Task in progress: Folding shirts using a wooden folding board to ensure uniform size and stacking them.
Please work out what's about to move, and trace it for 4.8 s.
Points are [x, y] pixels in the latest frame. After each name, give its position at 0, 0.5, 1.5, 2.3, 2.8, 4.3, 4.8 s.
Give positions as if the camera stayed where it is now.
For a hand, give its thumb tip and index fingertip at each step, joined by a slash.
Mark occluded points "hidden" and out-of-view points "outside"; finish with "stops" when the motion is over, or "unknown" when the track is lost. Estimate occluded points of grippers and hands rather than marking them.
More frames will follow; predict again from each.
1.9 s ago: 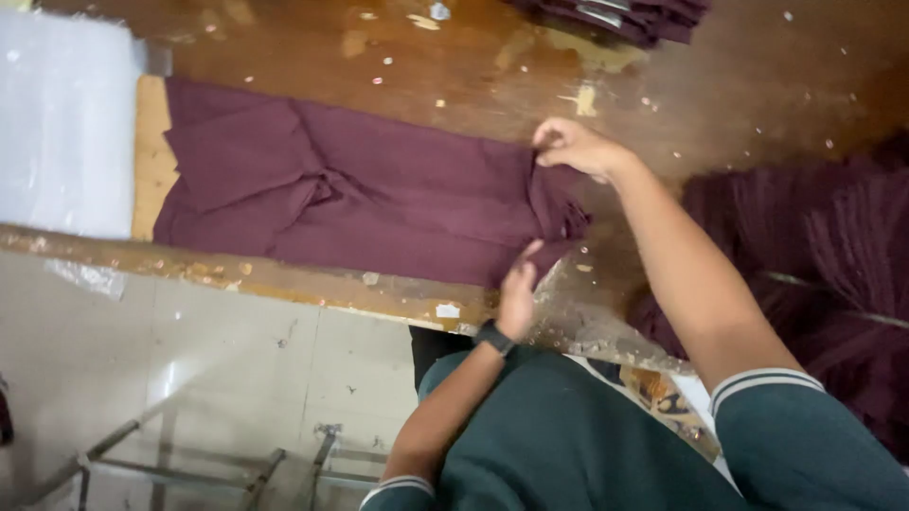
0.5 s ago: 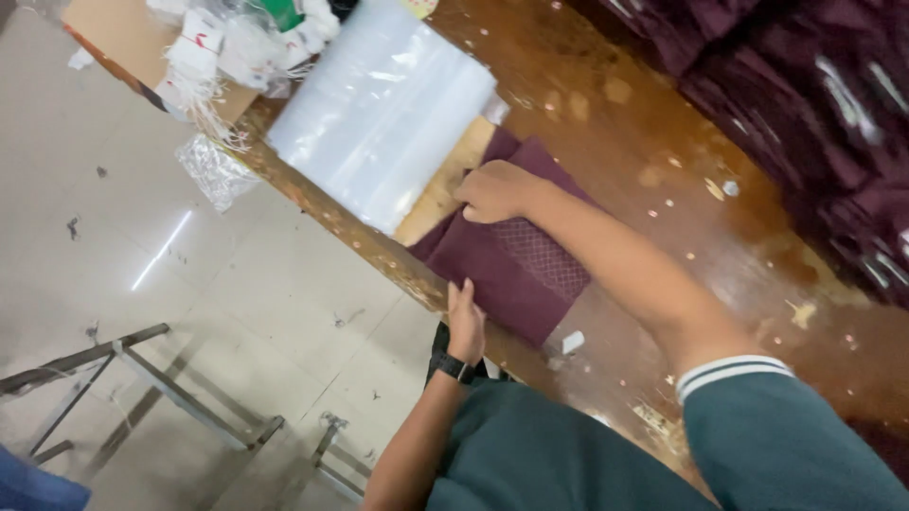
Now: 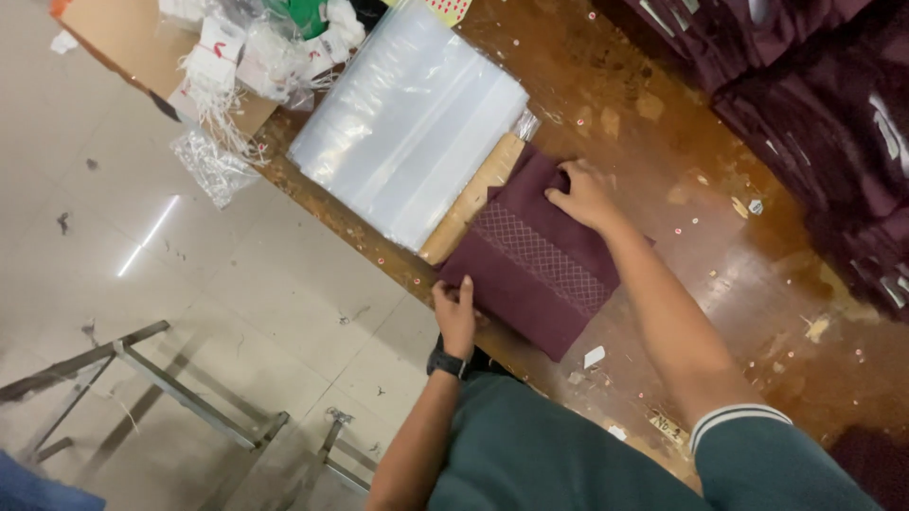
maroon shirt with patterned placket: [537, 258] [590, 297] [585, 301] [597, 281] [610, 270] outside outside
wooden folding board: [474, 202] [615, 365] [573, 354] [648, 434] [729, 367] stops
left hand: [466, 277]/[449, 280] [514, 369]/[524, 361] [521, 355]/[512, 347] [521, 226]/[506, 204] [544, 291]/[518, 272] outside [577, 376]/[606, 377]
right hand: [546, 193]/[559, 166] [692, 296]/[687, 285] [669, 317]/[681, 302] outside [682, 316]/[690, 311] outside [556, 381]/[574, 381]

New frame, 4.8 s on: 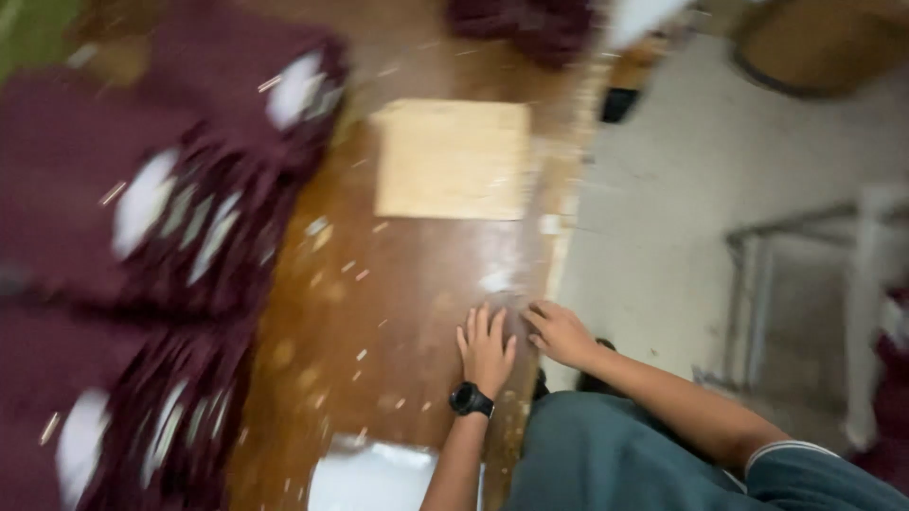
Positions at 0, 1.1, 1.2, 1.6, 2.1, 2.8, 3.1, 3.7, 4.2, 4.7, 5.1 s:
maroon shirt with patterned placket: hidden outside outside outside outside outside outside [571, 212] [417, 301] [449, 254] [450, 257]
left hand: [513, 340]/[504, 313] outside outside outside outside [896, 270]/outside [774, 369]/[786, 357] [565, 429]/[562, 458] [510, 467]/[494, 480] [471, 365]/[446, 372] [448, 323]/[423, 331]
right hand: [530, 337]/[525, 315] outside outside/[896, 403] outside outside outside outside [375, 230]/[354, 229] [468, 258]/[450, 235] [512, 190]/[494, 172] [530, 188]/[501, 181]

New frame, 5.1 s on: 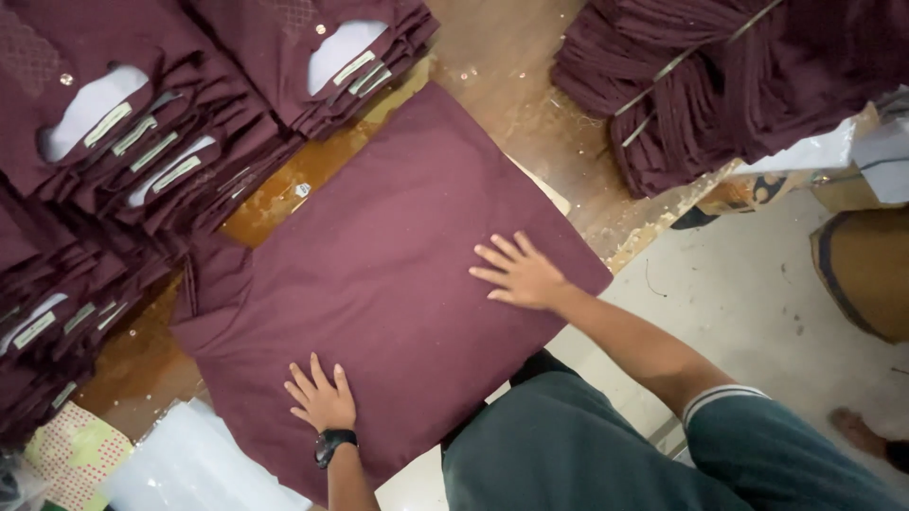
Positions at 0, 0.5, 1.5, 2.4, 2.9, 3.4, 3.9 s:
wooden folding board: [543, 189] [542, 186] hidden [397, 344] stops
maroon shirt with patterned placket: [391, 291] [381, 307] stops
left hand: [336, 368]/[312, 357] [458, 321]/[447, 295] [438, 351]/[426, 322] [379, 425]/[362, 407] [387, 421]/[370, 402] stops
right hand: [489, 296]/[469, 269] [526, 214]/[540, 202] unknown

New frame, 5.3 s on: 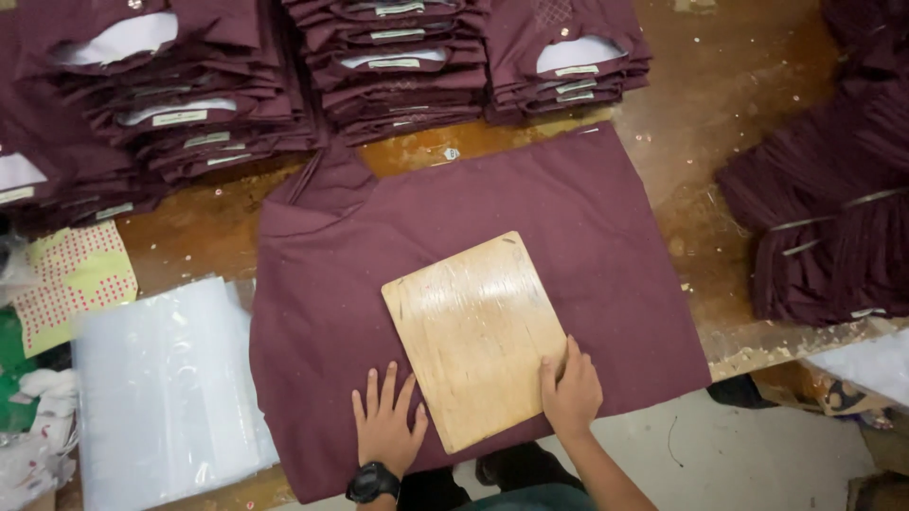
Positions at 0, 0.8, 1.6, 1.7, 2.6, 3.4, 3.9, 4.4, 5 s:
wooden folding board: [479, 341] [477, 331] [499, 312] [487, 309] [350, 338] [350, 335] [339, 315] stops
maroon shirt with patterned placket: [469, 298] [469, 298] [469, 298] [469, 298] [469, 298] [469, 298] [469, 298] [486, 309] [485, 263]
left hand: [421, 408]/[413, 376] [419, 412]/[410, 380] [375, 421]/[369, 394] [324, 436]/[316, 415] [229, 430]/[215, 414] [362, 406]/[348, 374] [306, 487]/[301, 478] outside [306, 346]/[279, 332]
right hand: [549, 359]/[572, 340] [548, 364]/[571, 344] [564, 341]/[574, 336] [553, 327]/[559, 325] [490, 397]/[490, 372] [614, 436]/[621, 427] [622, 431]/[611, 423] [660, 438]/[636, 414] [643, 306]/[656, 297]

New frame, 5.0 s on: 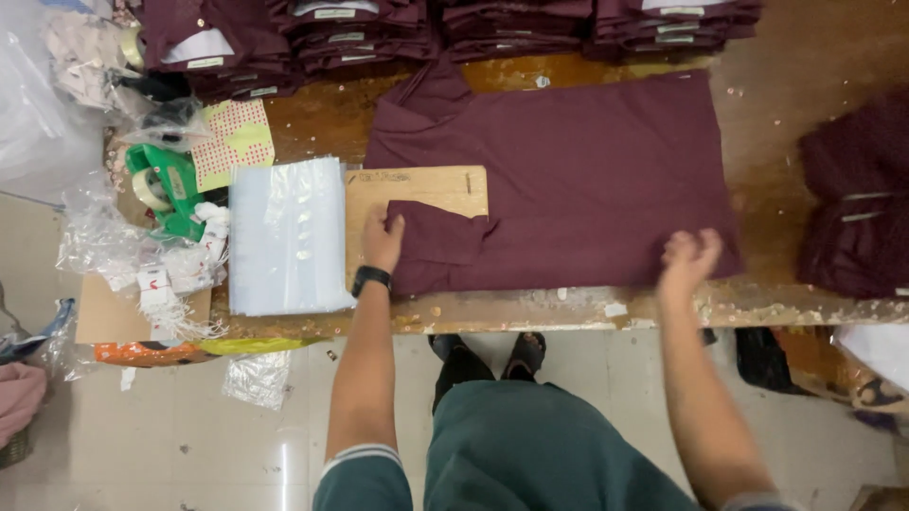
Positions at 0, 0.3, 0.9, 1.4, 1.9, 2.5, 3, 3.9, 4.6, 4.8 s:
maroon shirt with patterned placket: [554, 185] [549, 188] [538, 176] [537, 172] [543, 216] [545, 219] [536, 215] [533, 229] [533, 231] [528, 223]
left hand: [402, 220]/[384, 206] [456, 242]/[450, 217] [409, 145]/[400, 133] [393, 104]/[388, 103] [400, 203]/[397, 193] [392, 215]/[381, 192] [477, 205]/[476, 188] [636, 230]/[647, 209] [722, 293]/[727, 254] [685, 292]/[687, 260]
right hand: [682, 241]/[696, 236] [554, 280]/[559, 253] [625, 147]/[636, 130] [640, 97]/[640, 92] [677, 224]/[687, 211] [476, 211]/[474, 200] [492, 199]/[490, 187] [687, 174]/[690, 151] [713, 186]/[716, 179] [686, 170]/[679, 163]

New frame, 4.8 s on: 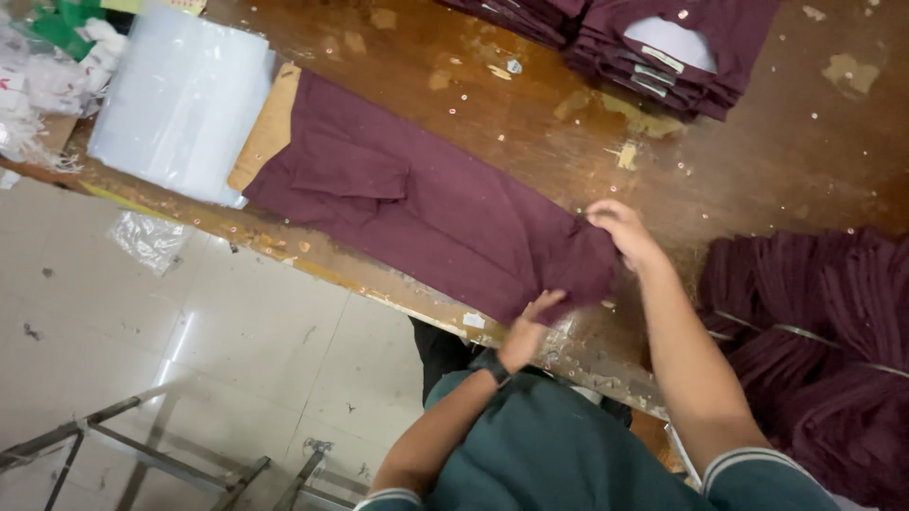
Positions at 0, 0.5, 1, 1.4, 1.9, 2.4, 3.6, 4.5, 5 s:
wooden folding board: [267, 128] [267, 128] [267, 128] [267, 128] [262, 113] [391, 242] [402, 246] stops
maroon shirt with patterned placket: [433, 199] [398, 198] [353, 167] [324, 162] [310, 147] [353, 175] [357, 180] stops
left hand: [541, 329]/[556, 301] [445, 288]/[417, 276] [390, 241]/[395, 244] [247, 179]/[249, 187] [228, 180]/[221, 182] [307, 261]/[304, 244] [319, 252]/[314, 248] [287, 205]/[287, 208] [296, 237]/[297, 238]
right hand: [587, 214]/[587, 205] [534, 261]/[510, 241] [408, 178]/[412, 176] [249, 97]/[250, 87] [307, 72]/[317, 59] [437, 171]/[421, 158] [406, 169]/[416, 180] [378, 123]/[382, 126] [424, 151]/[428, 149]

